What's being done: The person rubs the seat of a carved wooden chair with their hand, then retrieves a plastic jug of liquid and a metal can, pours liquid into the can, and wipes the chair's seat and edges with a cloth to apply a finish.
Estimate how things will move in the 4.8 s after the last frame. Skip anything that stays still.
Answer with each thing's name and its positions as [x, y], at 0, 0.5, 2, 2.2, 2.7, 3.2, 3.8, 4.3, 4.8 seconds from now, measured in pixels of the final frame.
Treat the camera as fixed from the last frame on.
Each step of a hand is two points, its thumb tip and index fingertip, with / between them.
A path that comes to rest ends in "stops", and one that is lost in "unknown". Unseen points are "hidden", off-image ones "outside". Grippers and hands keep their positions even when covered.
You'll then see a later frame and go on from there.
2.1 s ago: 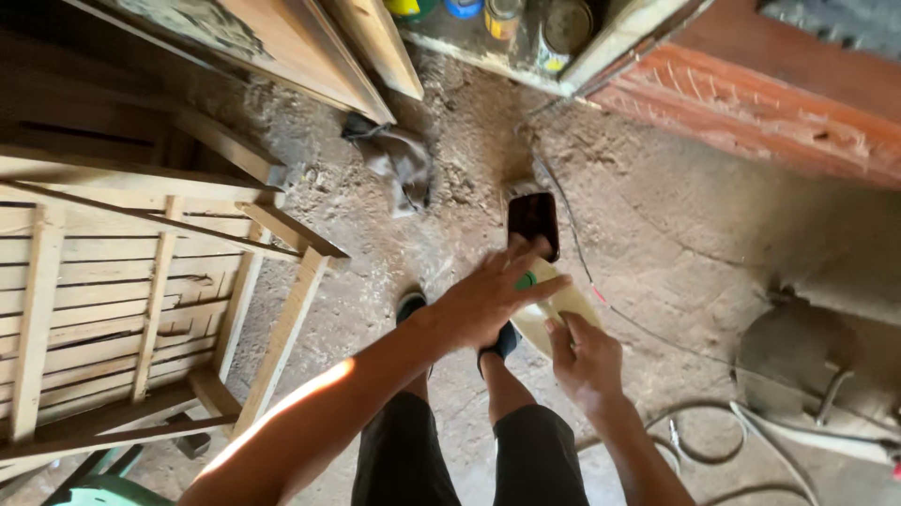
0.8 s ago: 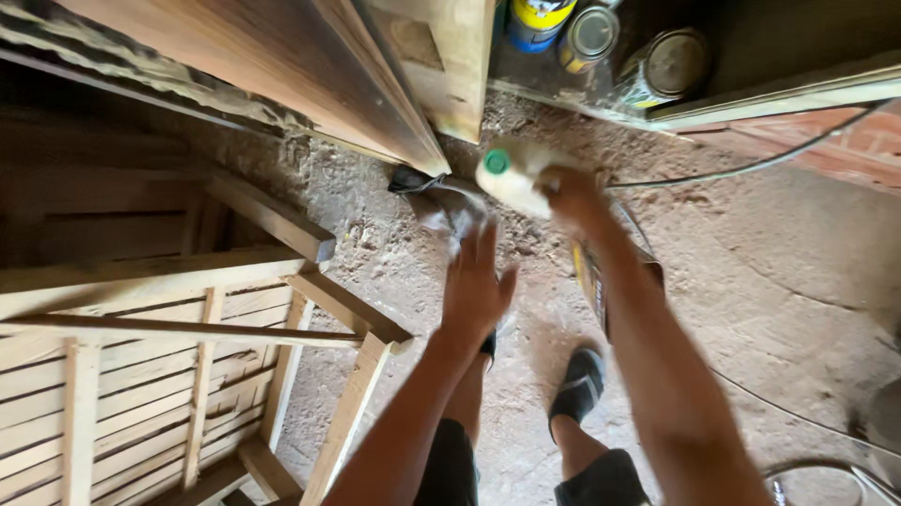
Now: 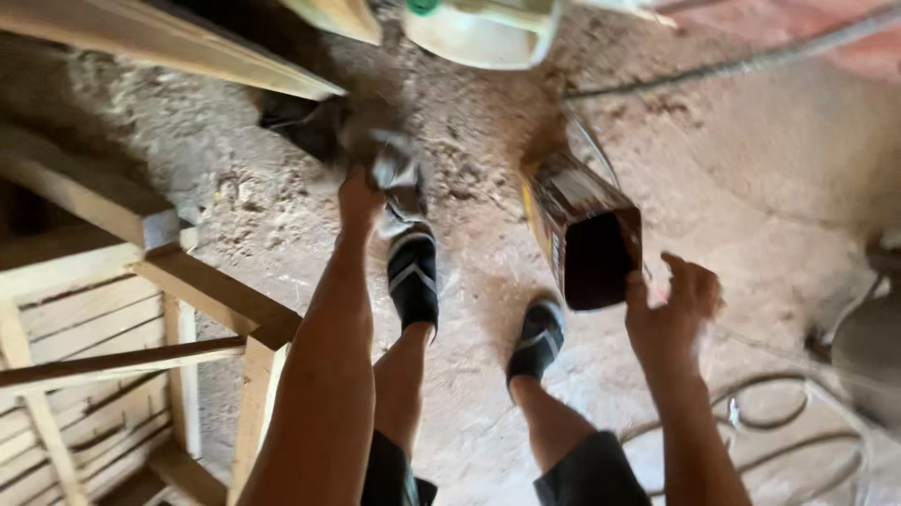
open rectangular metal can: [584, 232] [537, 228] [428, 126] stops
gray-brown cloth rag: [377, 157] [369, 244] [484, 342] [489, 342] [546, 295] [573, 179] hidden hidden hidden
left hand: [392, 182]/[344, 165] [343, 283]/[330, 279] [458, 376]/[455, 350] [458, 376]/[459, 351] [450, 362]/[412, 328] [465, 354]/[449, 259] [442, 416]/[449, 364] unknown
right hand: [624, 254]/[651, 233] [575, 234]/[576, 236] [408, 163]/[410, 154] [396, 159]/[401, 159] [552, 349]/[547, 315] [572, 203]/[621, 129] [478, 453]/[511, 423] outside [650, 310]/[686, 240]

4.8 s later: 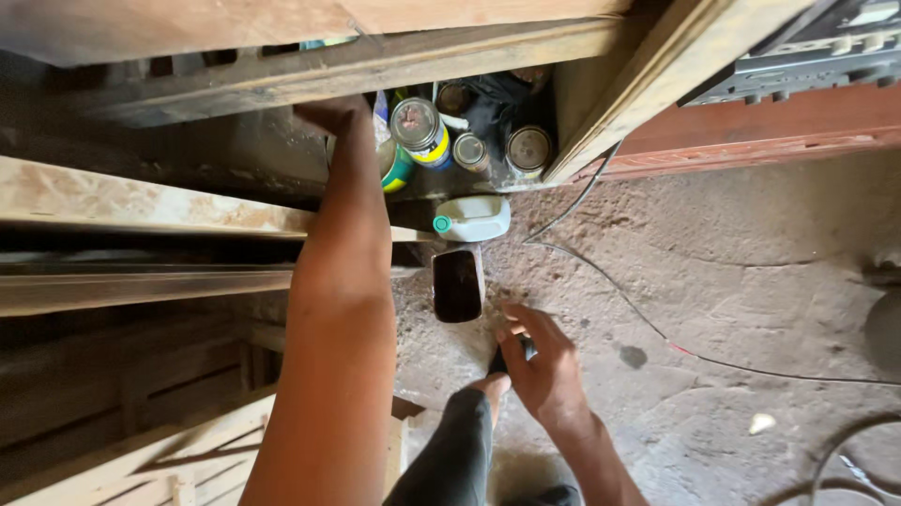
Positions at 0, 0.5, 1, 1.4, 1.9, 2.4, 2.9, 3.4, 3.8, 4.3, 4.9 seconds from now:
left hand: [328, 43]/[276, 37] [362, 6]/[339, 5] [569, 283]/[572, 268] outside outside outside outside outside outside outside outside
right hand: [502, 328]/[507, 304] [556, 407]/[567, 382] [589, 407]/[621, 356] outside outside outside outside outside outside outside outside

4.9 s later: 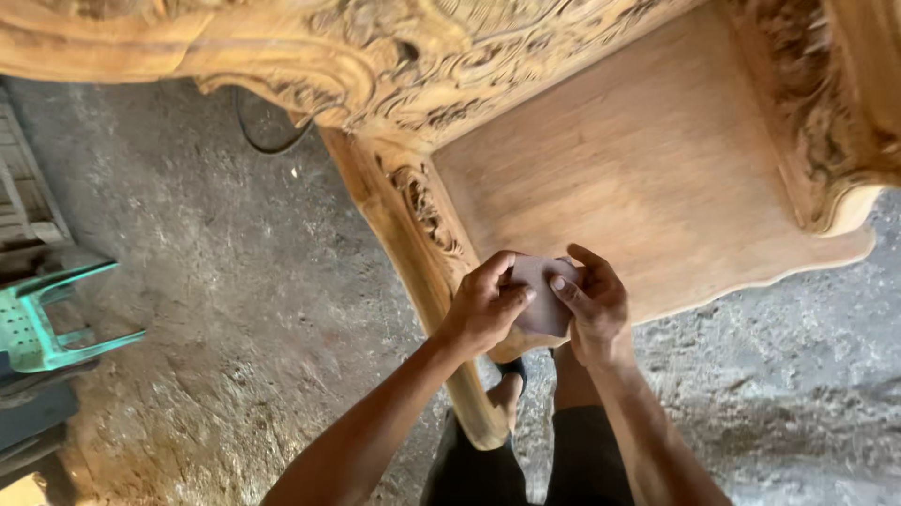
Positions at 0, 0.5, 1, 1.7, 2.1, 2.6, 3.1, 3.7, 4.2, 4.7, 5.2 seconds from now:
brown sandpaper piece: [543, 295] [722, 208] [676, 147] [553, 171] [523, 170] [577, 135] [600, 102] [712, 39] [678, 135] [742, 149] [674, 205]
left hand: [527, 289]/[527, 277] [453, 188]/[437, 148] [429, 180]/[419, 153] [424, 176]/[417, 153] [422, 178]/[416, 161] [417, 181]/[413, 161] [414, 183]/[414, 166] [418, 180]/[418, 166] [409, 183]/[407, 174] [399, 183]/[404, 162] [398, 177]/[404, 158]
right hand: [559, 281]/[559, 250] [689, 195]/[732, 169] [610, 153]/[630, 114] [542, 180]/[537, 157] [517, 181]/[511, 160] [558, 143]/[554, 119] [583, 91]/[585, 65] [703, 30]/outside [656, 133]/[672, 107] [718, 142]/[738, 116] [657, 202]/[682, 179]

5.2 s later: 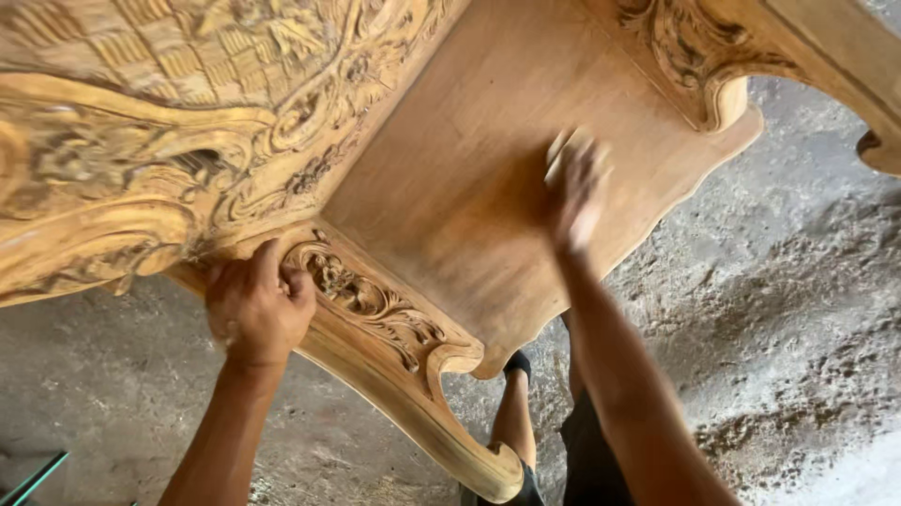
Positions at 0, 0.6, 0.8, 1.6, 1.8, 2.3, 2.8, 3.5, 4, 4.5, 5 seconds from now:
brown sandpaper piece: [570, 155] [655, 120] [557, 240] [568, 259] [608, 87] [513, 68] [451, 304] [410, 303] [375, 283] [471, 332] [588, 315]
left hand: [283, 263]/[279, 242] [277, 260]/[274, 243] [276, 261]/[272, 247] [277, 258]/[276, 243] [276, 261]/[274, 243] [288, 263]/[289, 257] [287, 270]/[282, 252] [304, 266]/[288, 247] [303, 255]/[281, 231] [300, 248]/[285, 236] [349, 230]/[298, 204]
right hand: [554, 157]/[566, 126] [606, 145]/[625, 108] [551, 240]/[552, 205] [538, 272]/[546, 235] [553, 112]/[583, 66] [463, 85]/[479, 23] [410, 314]/[392, 293] [393, 304]/[381, 299] [391, 271]/[386, 275] [448, 328]/[431, 329] [599, 305]/[598, 269]

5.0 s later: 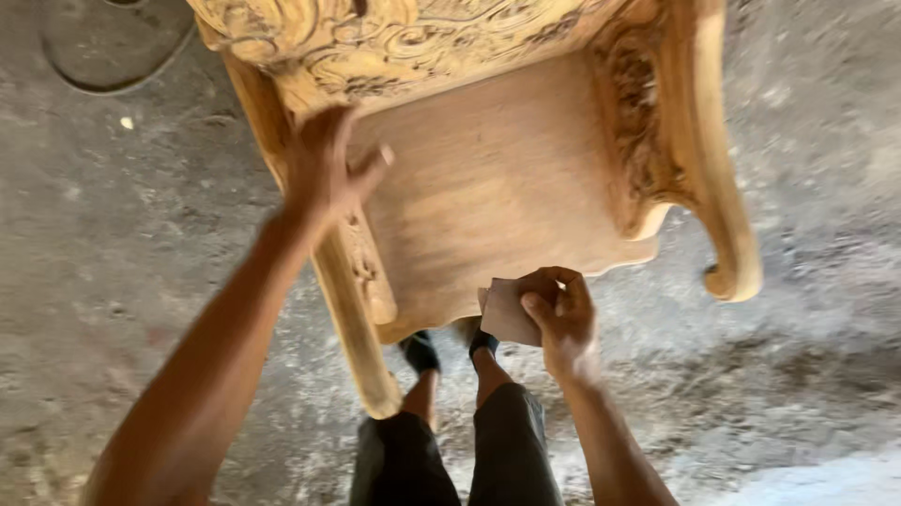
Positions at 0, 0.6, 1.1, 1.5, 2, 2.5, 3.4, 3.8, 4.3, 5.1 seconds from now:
brown sandpaper piece: [515, 309] [683, 318] [650, 197] [647, 123] [692, 254] [697, 254] [671, 162] [658, 133] [656, 33] outside
left hand: [391, 146]/[364, 102] [681, 293]/[684, 275] [665, 203]/[632, 175] [670, 138]/[632, 126] [702, 248]/[692, 246] [704, 236]/[702, 249] [680, 119]/[676, 133] [671, 92]/[670, 104] [674, 30]/[664, 49] outside
right hand: [528, 304]/[538, 280] [673, 264]/[669, 246] [718, 44]/[688, 41] [687, 34]/[673, 28] [696, 26]/[686, 20] [698, 21]/[678, 15] [707, 31]/[681, 31] [707, 44]/[678, 45] [704, 40]/[671, 50] [697, 45]/[666, 56]

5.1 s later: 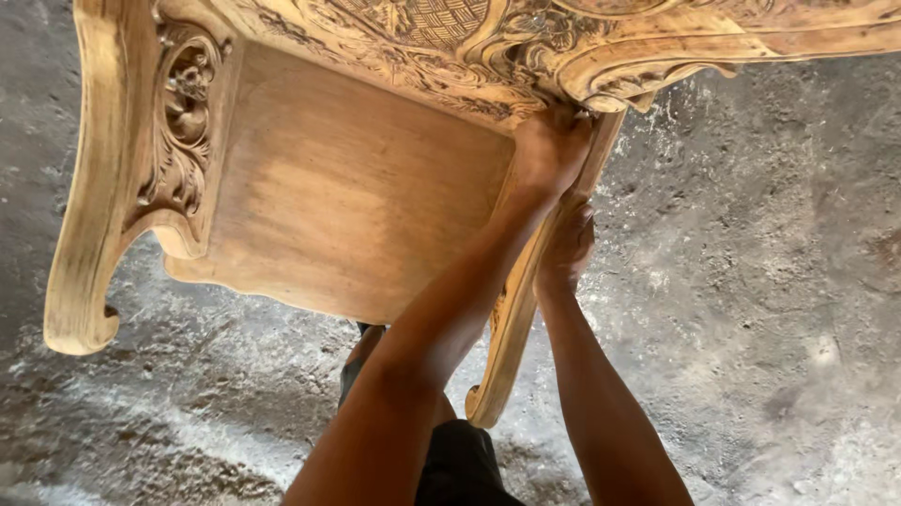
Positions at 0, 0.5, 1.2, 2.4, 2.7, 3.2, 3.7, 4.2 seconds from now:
brown sandpaper piece: [574, 121] [553, 181] [549, 175] [572, 310] [561, 246] [552, 208] [582, 166] [551, 239]
left hand: [574, 137]/[573, 144] [573, 162]/[564, 166] [563, 139]/[563, 144] [556, 320]/[559, 288] [508, 238]/[489, 237] [499, 244]/[487, 256] [504, 243]/[489, 255] [510, 244]/[491, 253]
right hand: [589, 203]/[571, 194] [580, 203]/[562, 195] [575, 197]/[555, 191] [559, 310]/[567, 298] [536, 238]/[545, 233] [537, 203]/[539, 210] [562, 166]/[560, 178] [549, 194]/[554, 206]

